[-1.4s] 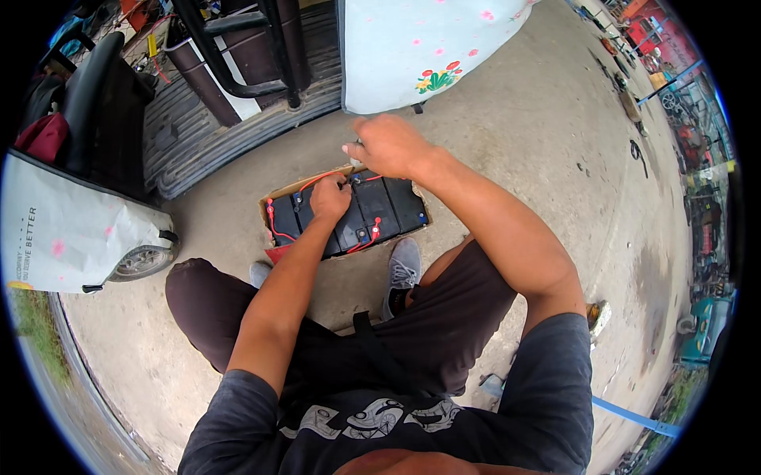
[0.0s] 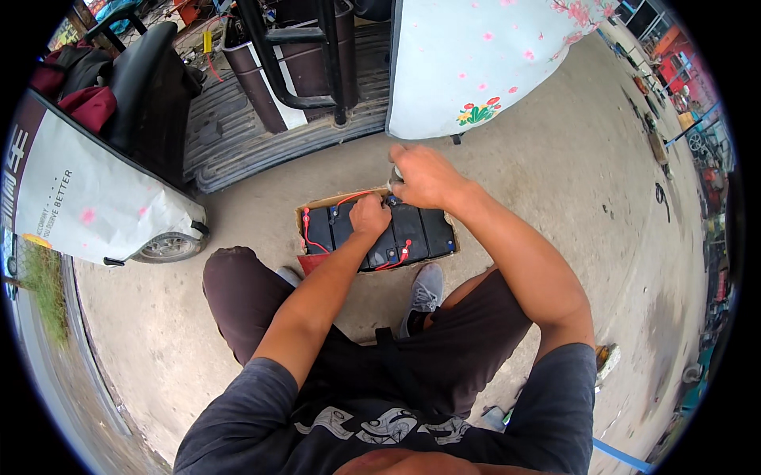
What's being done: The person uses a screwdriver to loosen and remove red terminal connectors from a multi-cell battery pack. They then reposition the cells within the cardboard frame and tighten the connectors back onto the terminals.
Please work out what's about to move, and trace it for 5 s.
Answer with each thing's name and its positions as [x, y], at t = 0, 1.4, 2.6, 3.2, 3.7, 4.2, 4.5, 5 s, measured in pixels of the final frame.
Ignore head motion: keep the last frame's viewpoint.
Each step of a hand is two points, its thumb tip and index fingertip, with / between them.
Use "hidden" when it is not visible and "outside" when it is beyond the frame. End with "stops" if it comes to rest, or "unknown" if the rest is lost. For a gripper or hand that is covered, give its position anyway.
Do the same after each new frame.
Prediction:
screwdriver with white and green handle: [394, 178] [394, 180] [394, 178] [392, 161] [348, 177] [341, 181] stops
handful of small metal screws: hidden hidden hidden hidden [301, 125] [281, 147] [286, 147] [287, 150]
left hand: [383, 206]/[380, 204] [383, 206]/[378, 204] [382, 206]/[378, 205] [362, 186]/[360, 191] [303, 114]/[303, 114] [285, 130]/[288, 135] [294, 130]/[293, 137] [295, 127]/[295, 138]
right hand: [396, 178]/[404, 162] [402, 184]/[406, 168] [404, 181]/[402, 166] [404, 156]/[411, 139] [353, 171]/[357, 152] [347, 175]/[350, 156] stops

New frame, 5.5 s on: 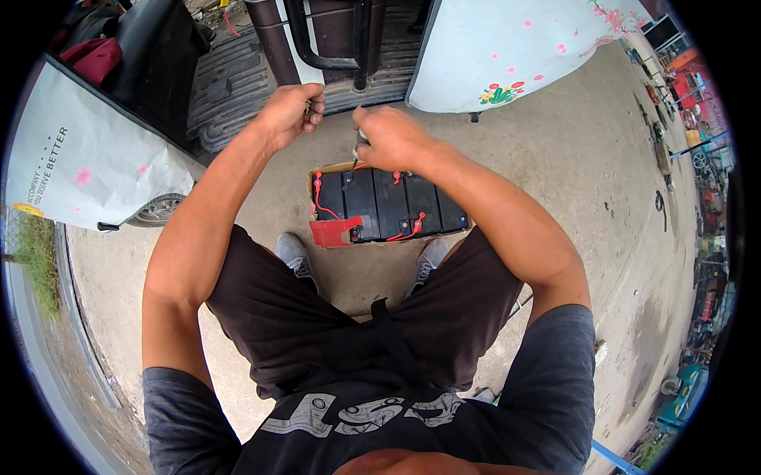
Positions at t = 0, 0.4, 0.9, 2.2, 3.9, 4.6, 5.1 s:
left hand: [322, 88]/[320, 98] [322, 89]/[320, 100] [324, 91]/[322, 101] [324, 93]/[322, 103] [340, 166]/[335, 169] [341, 184]/[341, 180] [341, 182]/[340, 177]

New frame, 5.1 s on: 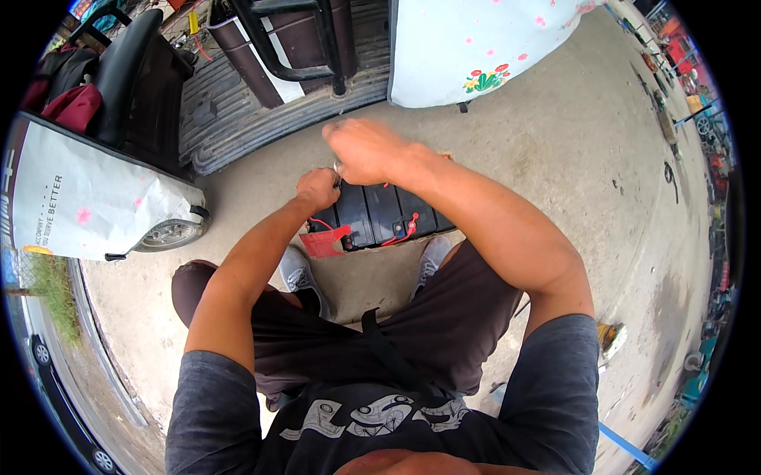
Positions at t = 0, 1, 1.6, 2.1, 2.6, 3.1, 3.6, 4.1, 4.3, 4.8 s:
screwdriver with white and green handle: [338, 166] [337, 165] [337, 167] [337, 167] [338, 163] [339, 164] [340, 166] [349, 149] [359, 139] [350, 149]
left hand: [333, 190]/[332, 185] [334, 189]/[332, 186] [333, 189]/[332, 185] [334, 189]/[334, 185] [334, 190]/[334, 185] [334, 189]/[334, 184] [336, 189]/[333, 187] [338, 189]/[334, 184] [331, 179]/[326, 174] [303, 111]/[299, 113]
right hand: [337, 162]/[340, 139] [342, 161]/[345, 137] [335, 164]/[339, 141] [342, 161]/[345, 141] [348, 163]/[349, 141] [348, 160]/[346, 137] [352, 164]/[344, 147] [359, 145]/[353, 125] [367, 133]/[366, 110] [355, 139]/[360, 120]

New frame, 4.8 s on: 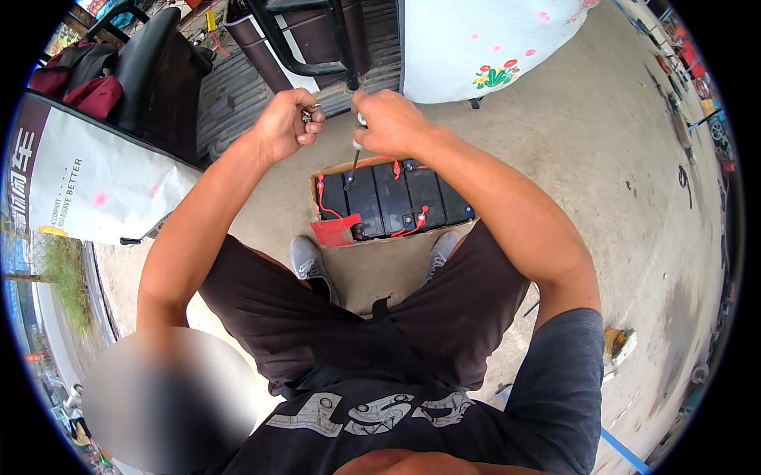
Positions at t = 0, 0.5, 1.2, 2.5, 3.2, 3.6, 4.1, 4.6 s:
screwdriver with white and green handle: [358, 140] [330, 147] [318, 152] [308, 159] [311, 161] [315, 160] [311, 166] [309, 172]
handful of small metal screws: [308, 114] [273, 127] [276, 129] [272, 128] [264, 125] hidden hidden hidden
left hand: [313, 103]/[309, 105] [278, 116]/[280, 113] [279, 114]/[286, 116] [276, 113]/[282, 114] [266, 105]/[268, 114] [289, 132]/[288, 136] [316, 197]/[315, 191] [320, 188]/[317, 185]
right hand: [362, 130]/[367, 112] [334, 138]/[338, 119] [322, 145]/[322, 126] [314, 162]/[309, 144] [313, 159]/[314, 134] [318, 158]/[318, 135] [307, 159]/[309, 136] [309, 164]/[308, 139]

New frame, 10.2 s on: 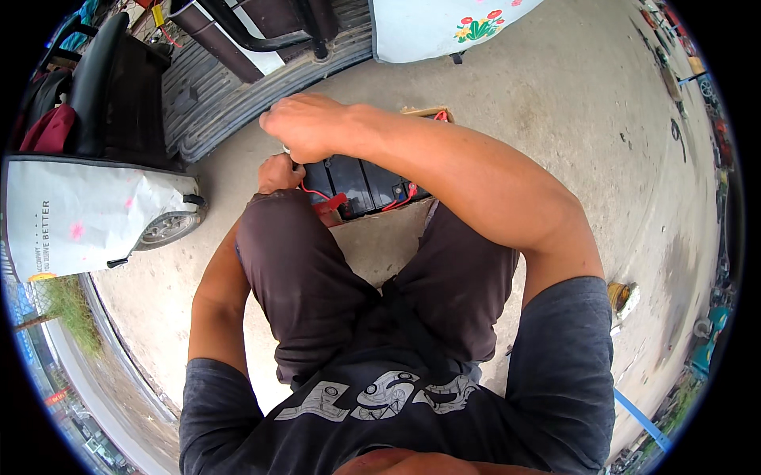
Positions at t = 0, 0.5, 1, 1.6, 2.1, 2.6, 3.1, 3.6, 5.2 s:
screwdriver with white and green handle: [287, 148] [289, 133] [298, 120] [318, 110] [336, 94] [366, 102] stops
right hand: [300, 143]/[286, 129] [300, 128]/[286, 114] [312, 110]/[295, 100] [330, 100]/[317, 90] [356, 82]/[336, 69] [381, 89]/[367, 79] [381, 97]/[368, 84] [379, 96]/[369, 80] [374, 89]/[361, 77]

